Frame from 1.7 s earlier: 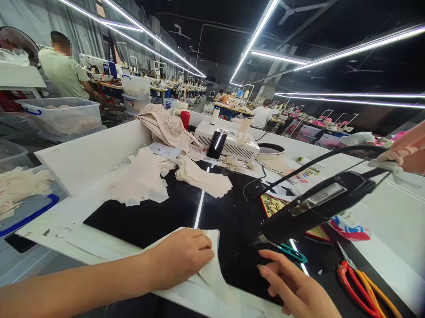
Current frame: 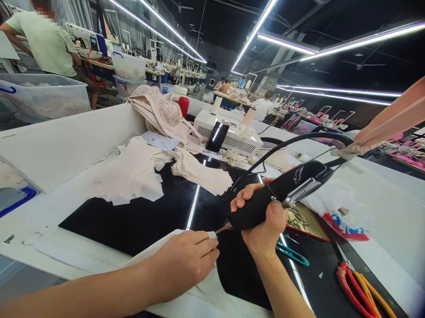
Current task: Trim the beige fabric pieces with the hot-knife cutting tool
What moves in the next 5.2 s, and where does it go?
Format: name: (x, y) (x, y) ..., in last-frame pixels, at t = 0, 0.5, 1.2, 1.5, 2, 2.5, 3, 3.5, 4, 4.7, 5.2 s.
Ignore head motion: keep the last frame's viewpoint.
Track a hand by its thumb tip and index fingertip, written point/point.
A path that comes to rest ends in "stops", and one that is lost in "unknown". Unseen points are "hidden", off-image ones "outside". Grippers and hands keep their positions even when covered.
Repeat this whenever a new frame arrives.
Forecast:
black hot-knife cutter: (278, 194) (279, 196) (282, 196) (279, 197) (280, 197) (277, 197) (276, 197) (271, 199) (306, 213) (313, 240) (314, 240)
beige fabric piece: (203, 282) (199, 282) (198, 282) (197, 282) (198, 282) (197, 283) (198, 283) (197, 283) (185, 236) (164, 226) (163, 225)
left hand: (214, 259)/(217, 256) (207, 259)/(209, 257) (208, 259)/(207, 254) (208, 258)/(208, 253) (208, 260)/(206, 256) (209, 262)/(206, 256) (203, 255)/(207, 254) (206, 259)/(206, 258) (185, 224)/(192, 216) (205, 252)/(201, 259) (206, 248)/(198, 261)
right hand: (270, 196)/(265, 185) (267, 199)/(263, 185) (270, 200)/(265, 184) (266, 202)/(260, 184) (267, 202)/(263, 185) (259, 200)/(262, 185) (258, 200)/(259, 184) (251, 200)/(255, 185) (272, 218)/(273, 196) (276, 247)/(275, 216) (275, 246)/(274, 215)

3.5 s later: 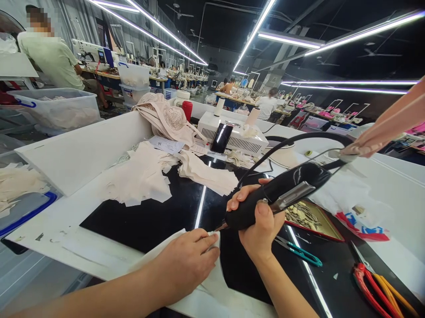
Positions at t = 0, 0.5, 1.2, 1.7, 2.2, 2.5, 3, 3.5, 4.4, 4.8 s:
black hot-knife cutter: (275, 196) (304, 205) (312, 230) (312, 229) (312, 229) (312, 229) (310, 222) (312, 230) (310, 222) (279, 206)
beige fabric piece: (207, 281) (193, 236) (173, 226) (172, 225) (171, 226) (171, 226) (172, 226) (170, 226) (176, 219) (176, 218)
left hand: (215, 258)/(215, 257) (194, 224)/(199, 216) (214, 251)/(210, 258) (215, 247)/(207, 259) (215, 248)/(213, 259) (213, 248)/(212, 259) (214, 249)/(212, 258) (215, 251)/(216, 257) (203, 244)/(202, 250) (204, 243)/(201, 249)
right hand: (257, 197)/(261, 184) (277, 214)/(278, 194) (282, 241)/(281, 213) (281, 240)/(280, 212) (283, 243)/(282, 213) (284, 239)/(283, 211) (276, 228)/(279, 205) (280, 236)/(282, 212) (280, 224)/(282, 202) (250, 210)/(262, 194)

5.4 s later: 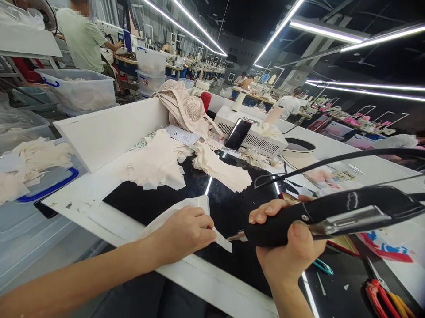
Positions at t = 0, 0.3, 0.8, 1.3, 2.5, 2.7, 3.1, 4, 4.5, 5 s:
black hot-knife cutter: (325, 217) (333, 220) (334, 225) (333, 224) (295, 187) (287, 184) (281, 186) (282, 196) (299, 197) (298, 200)
beige fabric piece: (188, 206) (188, 205) (188, 205) (188, 204) (187, 237) (184, 236) (185, 238) (186, 237) (182, 247) (182, 232)
left hand: (213, 233)/(209, 240) (214, 234)/(210, 238) (214, 234)/(211, 240) (215, 235)/(216, 235) (208, 233)/(213, 222) (204, 233)/(206, 219) (205, 233)/(205, 220) (204, 235)/(207, 220) (186, 223)/(193, 227) (201, 204)/(209, 210)
right hand: (293, 215)/(302, 198) (299, 218)/(303, 200) (297, 224)/(304, 204) (292, 221)/(301, 206) (273, 186)/(276, 184) (266, 182)/(270, 179) (261, 185)/(264, 183) (257, 197)/(261, 193) (273, 195)/(279, 182) (270, 200)/(277, 185)

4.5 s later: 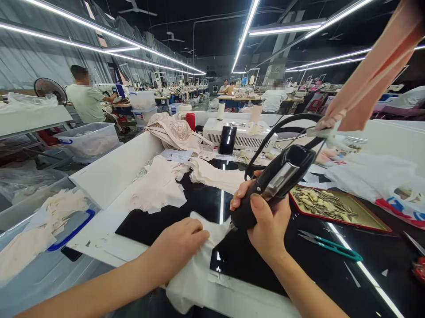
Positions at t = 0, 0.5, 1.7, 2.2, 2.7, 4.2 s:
black hot-knife cutter: (272, 188) (263, 190) (229, 171) (222, 169) (230, 172) (252, 182)
beige fabric piece: (196, 265) (192, 249) (197, 254) (197, 253) (195, 251) (194, 259)
left hand: (195, 238)/(203, 241) (204, 216)/(214, 220) (204, 223)/(214, 228) (204, 222)/(213, 228) (204, 222)/(212, 228) (209, 239)/(218, 239)
right hand: (249, 191)/(255, 178) (249, 196)/(255, 182) (233, 178)/(243, 167) (227, 177)/(236, 168) (231, 181)/(241, 172) (244, 191)/(252, 180)

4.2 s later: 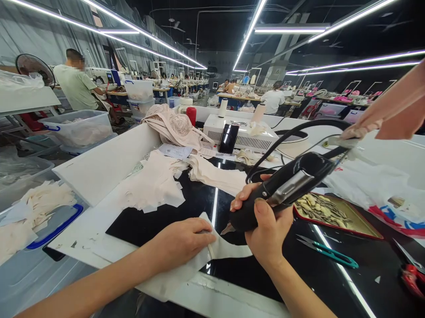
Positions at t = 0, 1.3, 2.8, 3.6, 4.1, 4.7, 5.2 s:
black hot-knife cutter: (280, 192) (300, 205) (372, 202) stops
beige fabric piece: (191, 263) (196, 236) (215, 214) (214, 175) (222, 179) stops
beige fabric piece: hidden hidden hidden (161, 188) (158, 185) (178, 213) (187, 216)
left hand: (208, 242)/(217, 242) (218, 251)/(228, 253) (221, 185)/(221, 187) (174, 158)/(170, 153) (157, 158)/(153, 156) (183, 192)/(180, 197) (199, 200)/(191, 200)
right hand: (253, 197)/(261, 184) (266, 205)/(274, 194) (217, 223)/(211, 217) (220, 182)/(215, 180) (203, 203)/(198, 203) (207, 224)/(191, 209) (200, 208)/(197, 208)

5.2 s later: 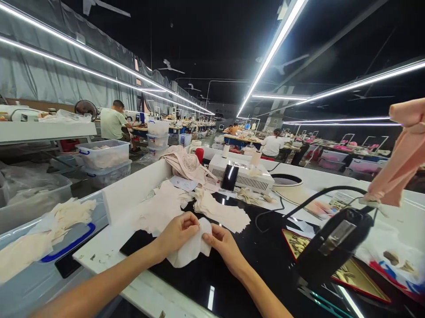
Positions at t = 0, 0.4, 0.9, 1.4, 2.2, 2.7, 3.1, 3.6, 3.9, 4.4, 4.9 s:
black hot-knife cutter: (334, 245) (334, 245) (334, 245) (334, 245) (334, 245) (334, 245) (302, 229) (268, 251) (259, 252) stops
beige fabric piece: (191, 244) (191, 244) (185, 245) (211, 260) (205, 270) (211, 268) (209, 268) (207, 264) stops
left hand: (204, 227)/(196, 228) (203, 225)/(196, 229) (195, 224)/(189, 230) (209, 273)/(209, 265) (182, 263)/(192, 275) (201, 276)/(207, 283) (206, 301)/(206, 296) (213, 302)/(210, 305) (213, 297)/(207, 307) (215, 297)/(212, 303) (207, 295)/(205, 305)
right hand: (203, 234)/(201, 237) (198, 245)/(195, 241) (189, 260)/(200, 262) (222, 238)/(207, 231) (230, 244)/(210, 242) unknown

